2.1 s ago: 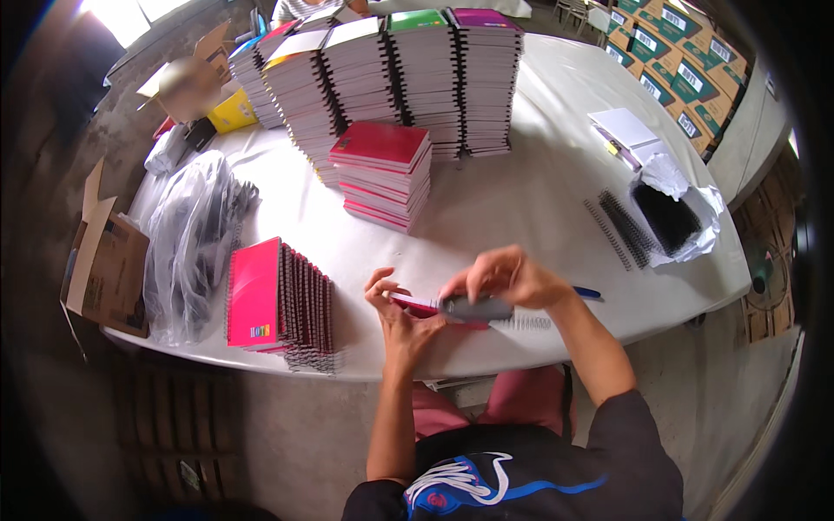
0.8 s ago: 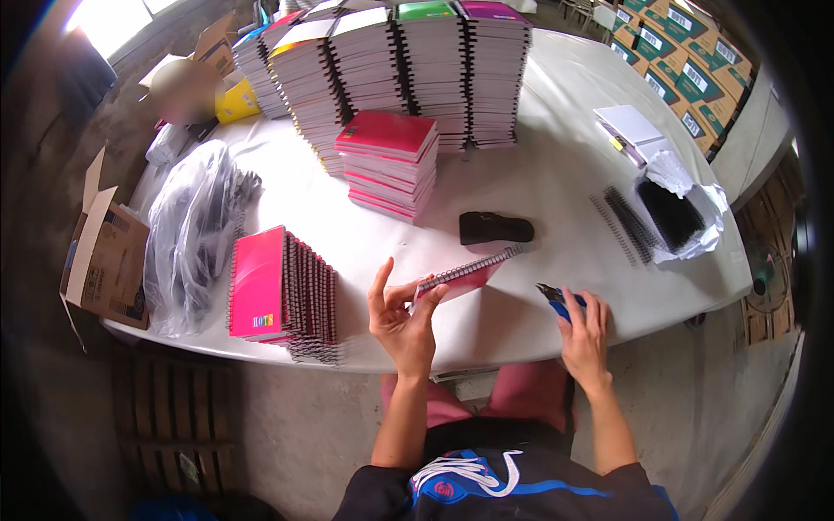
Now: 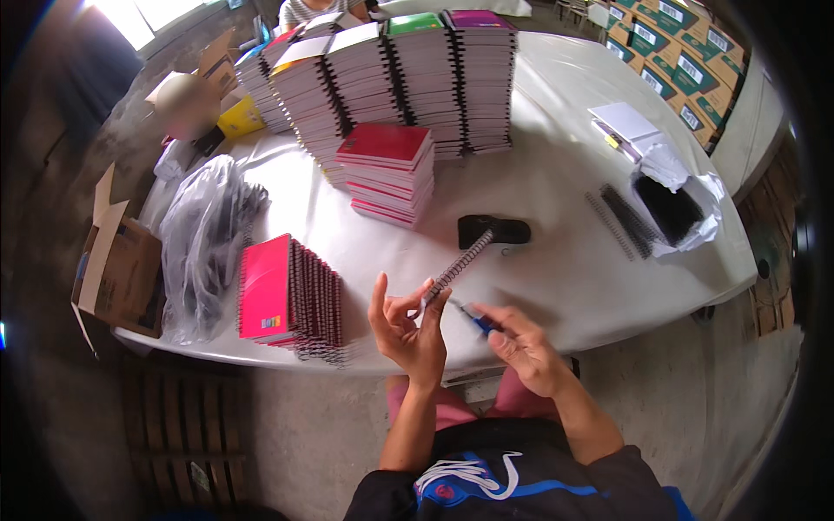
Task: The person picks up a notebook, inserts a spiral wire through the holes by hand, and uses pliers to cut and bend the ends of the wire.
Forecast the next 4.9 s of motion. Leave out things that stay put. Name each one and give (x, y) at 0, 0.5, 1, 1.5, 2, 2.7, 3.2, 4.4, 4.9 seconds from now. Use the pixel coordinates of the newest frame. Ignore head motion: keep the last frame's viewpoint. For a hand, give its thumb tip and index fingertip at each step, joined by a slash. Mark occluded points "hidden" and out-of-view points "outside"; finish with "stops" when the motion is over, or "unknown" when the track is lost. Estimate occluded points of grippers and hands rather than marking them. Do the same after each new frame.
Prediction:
black rubber pad: (495, 232) (495, 232) (495, 232) (495, 232) (495, 232) (495, 232) (495, 232) (495, 232) (501, 289)
blue-handled pliers: (480, 322) (572, 293) stops
red notebook: (452, 275) (426, 291) (294, 211) (260, 284) stops
red notebook: (384, 143) (384, 143) (384, 143) (384, 143) (396, 139) (454, 279) (449, 295) (452, 295) (456, 298)
black spiral wire: (457, 267) (419, 266) (283, 217) (230, 289) (234, 283) hidden hidden hidden hidden
black spiral wire: hidden hidden hidden hidden hidden hidden (525, 263) (510, 286) (523, 302)
left hand: (442, 294)/(381, 274) (363, 325)/(332, 299) (228, 351)/(206, 335) (241, 323)/(240, 302) (224, 356)/(207, 339) (480, 287)/(465, 264) (490, 292)/(460, 285) (490, 299)/(461, 278) (492, 303)/(450, 286)
right hand: (499, 330)/(479, 315) (487, 283)/(488, 244) (280, 164)/(270, 137) (255, 232)/(245, 210) (412, 134)/(429, 112) (526, 268)/(525, 241) (537, 272)/(521, 245) (503, 279)/(497, 275) (521, 282)/(509, 263)

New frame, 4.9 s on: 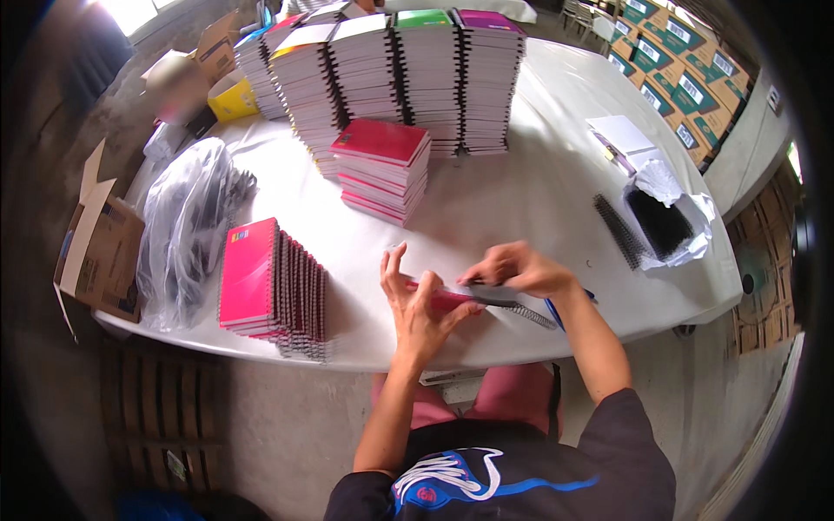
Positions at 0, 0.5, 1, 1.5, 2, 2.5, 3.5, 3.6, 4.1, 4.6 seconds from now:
black rubber pad: (490, 293) (470, 265) (457, 277) (456, 289) (415, 297) (494, 233) stops
blue-handled pliers: (556, 310) (556, 310) (556, 310) (556, 310) (556, 310) (558, 295) (461, 338) (485, 312) (544, 317) (544, 317)
red notebook: (443, 300) (448, 296) (447, 302) (439, 304) (443, 304) (460, 292) (443, 268) (434, 273) (358, 303) (242, 274)
black spiral wire: (511, 307) (498, 295) (477, 301) (479, 310) (464, 303) (469, 274) (452, 266) (432, 266) (297, 305) (195, 279)
left hand: (479, 306)/(437, 287) (463, 302)/(433, 279) (459, 305)/(414, 281) (464, 313)/(403, 277) (463, 311)/(398, 272) (440, 287)/(394, 255) (427, 294)/(366, 279) (413, 290)/(349, 275) (321, 337)/(272, 310) (231, 302)/(228, 288)
right hand: (510, 287)/(499, 267) (499, 284)/(483, 277) (489, 290)/(469, 284) (476, 286)/(459, 282) (453, 280)/(439, 275) (558, 319)/(575, 284) (487, 343)/(462, 327) (494, 330)/(488, 305) (424, 282)/(428, 227) (267, 239)/(276, 209)

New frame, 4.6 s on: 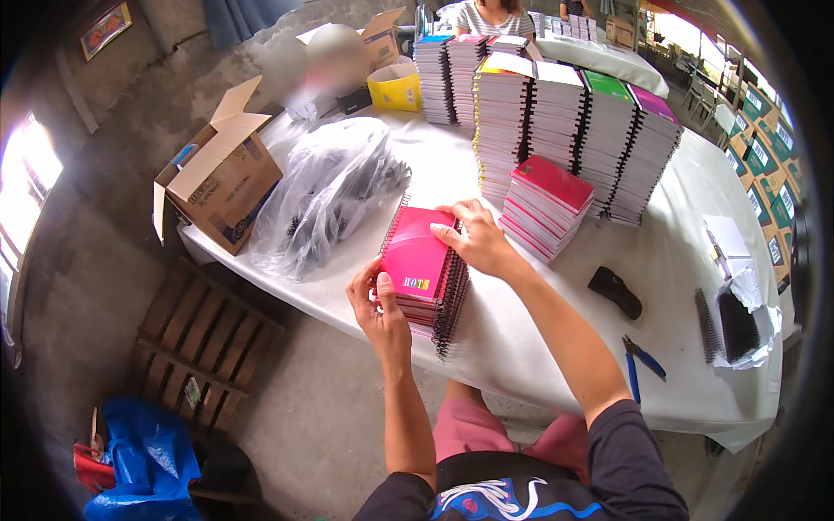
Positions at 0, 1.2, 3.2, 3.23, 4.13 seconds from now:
red notebook: (554, 182) (575, 172) (562, 328) stops
black spiral wire: (388, 238) (419, 238) hidden hidden hidden
left hand: (382, 274)/(379, 261) (562, 313)/(554, 287) (592, 345)/(573, 321) (592, 345)/(573, 321) (601, 348)/(575, 322)
right hand: (431, 230)/(441, 207) (595, 179)/(604, 160) (608, 341)/(607, 327) (609, 342)/(607, 328) (617, 346)/(618, 329)

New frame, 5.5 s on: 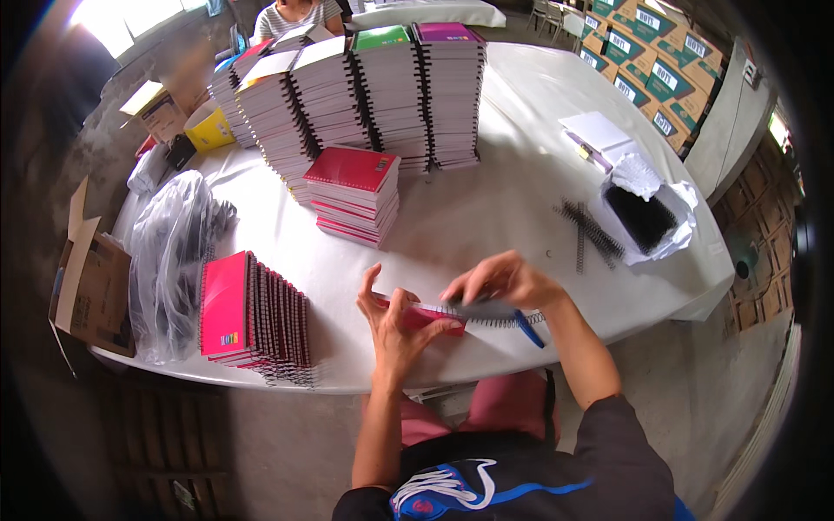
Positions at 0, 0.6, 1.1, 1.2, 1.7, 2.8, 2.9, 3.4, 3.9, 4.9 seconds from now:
black rubber pad: (480, 307) (431, 289) (385, 335) (412, 289) (441, 265) stops
blue-handled pliers: (526, 326) (526, 326) (526, 326) (526, 326) (532, 305) (453, 355) (479, 328) (546, 306) stops
red notebook: (422, 315) (427, 320) (425, 324) (431, 320) (437, 301) (422, 282) (424, 284) (415, 287) (264, 212) (228, 300)
black spiral wire: (485, 319) (469, 318) (459, 326) (442, 315) (446, 286) (434, 274) (423, 276) (421, 272) (244, 220) (202, 303)
left hand: (459, 323)/(415, 303) (443, 319)/(381, 290) (441, 328)/(377, 290) (441, 322)/(383, 293) (415, 304)/(351, 280) (418, 312)/(353, 305) (400, 305)/(332, 295) (337, 347)/(299, 319) (184, 364)/(163, 350) (204, 365)/(187, 351)
right hand: (492, 306)/(461, 301) (463, 301)/(434, 292) (432, 304)/(405, 299) (439, 291)/(414, 285) (535, 322)/(544, 290) (470, 345)/(444, 332) (479, 336)/(470, 310) (462, 278)/(453, 250) (238, 166)/(220, 144) (321, 163)/(332, 142)

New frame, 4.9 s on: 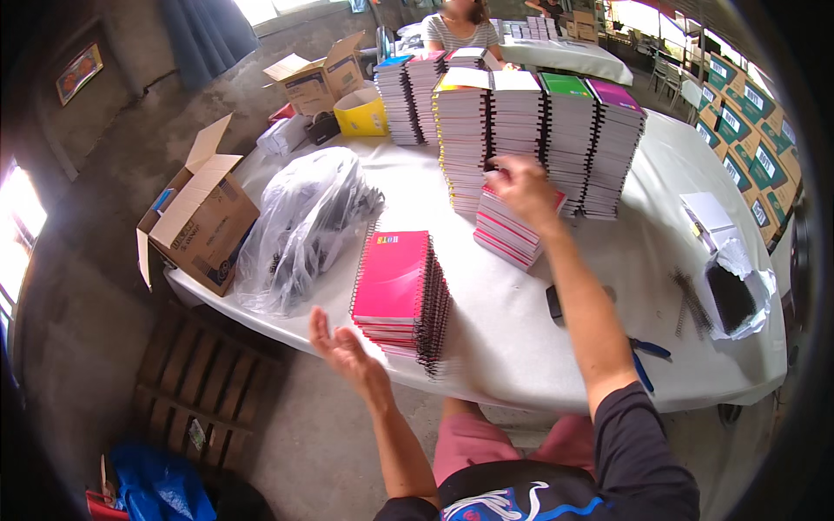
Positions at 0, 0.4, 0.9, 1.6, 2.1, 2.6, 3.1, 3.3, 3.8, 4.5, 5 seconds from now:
black rubber pad: (555, 303) (555, 303) (555, 303) (555, 303) (555, 303) (555, 303) (574, 300) (613, 308) (580, 338) (562, 314) (557, 311)
red notebook: (547, 202) (535, 191) (546, 294) (544, 343) (540, 342) (542, 337) (553, 340) (548, 344) (547, 341) (559, 343) (556, 344)
black spiral wire: hidden hidden hidden hidden (607, 334) (595, 343) (598, 344) (601, 347) (605, 350) (571, 339) (565, 340)
left hand: (344, 328)/(317, 310) (476, 357)/(425, 327) (527, 309)/(524, 294) (574, 349)/(552, 336) (571, 347)/(552, 336) (577, 351)/(550, 334) (574, 354)/(544, 326) (573, 354)/(543, 327) (570, 347)/(542, 323) (572, 352)/(517, 308) (565, 347)/(514, 310)
right hand: (493, 179)/(503, 163) (555, 186)/(568, 181) (600, 318)/(615, 288) (701, 291)/(696, 252) (592, 342)/(591, 328) (589, 345)/(581, 330) (590, 304)/(586, 293) (604, 318)/(603, 308) (598, 328)/(589, 320) (582, 322)/(570, 311) (581, 311)/(565, 299)

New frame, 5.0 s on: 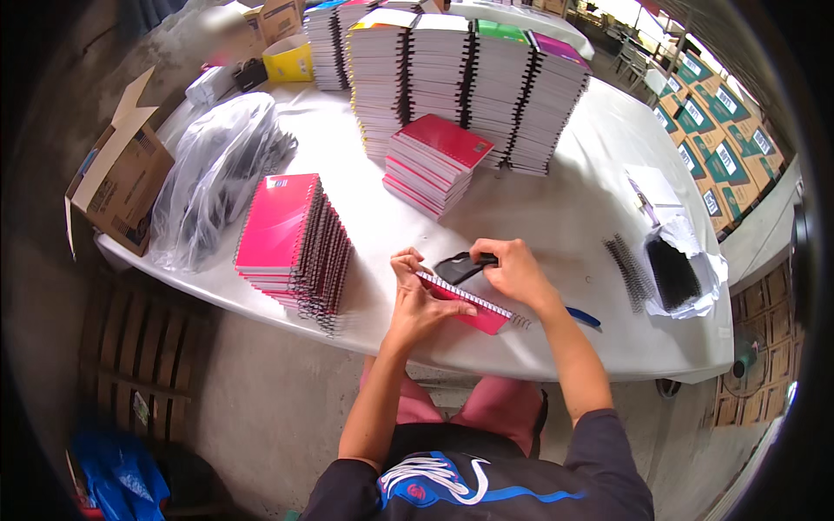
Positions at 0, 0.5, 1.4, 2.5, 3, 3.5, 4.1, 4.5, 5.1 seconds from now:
black rubber pad: (463, 267) (508, 253) stops
blue-handled pliers: (581, 317) (566, 322) (499, 314) (581, 320) stops
red notebook: (463, 303) (471, 282) (466, 267) (278, 223) (267, 223) stops
red notebook: (446, 141) (446, 141) (446, 141) (446, 141) (446, 141) (463, 134) (435, 297) stops
black spiral wire: (476, 300) (475, 272) (476, 257) (246, 215) (240, 219) (240, 219) hidden hidden hidden
left hand: (475, 307)/(417, 264) (456, 284)/(433, 287) (453, 284)/(440, 283) (244, 257)/(238, 237) (190, 313)/(186, 283) (406, 248)/(377, 218) (467, 316)/(447, 287) (480, 306)/(453, 291) (482, 303)/(453, 288)
right hand: (496, 269)/(478, 255) (554, 337)/(566, 313) (510, 321)/(497, 303) (291, 171)/(303, 169) (427, 125)/(446, 104) (484, 150)/(504, 141) (624, 271)/(626, 256) (638, 255)/(633, 227) (508, 289)/(500, 282)

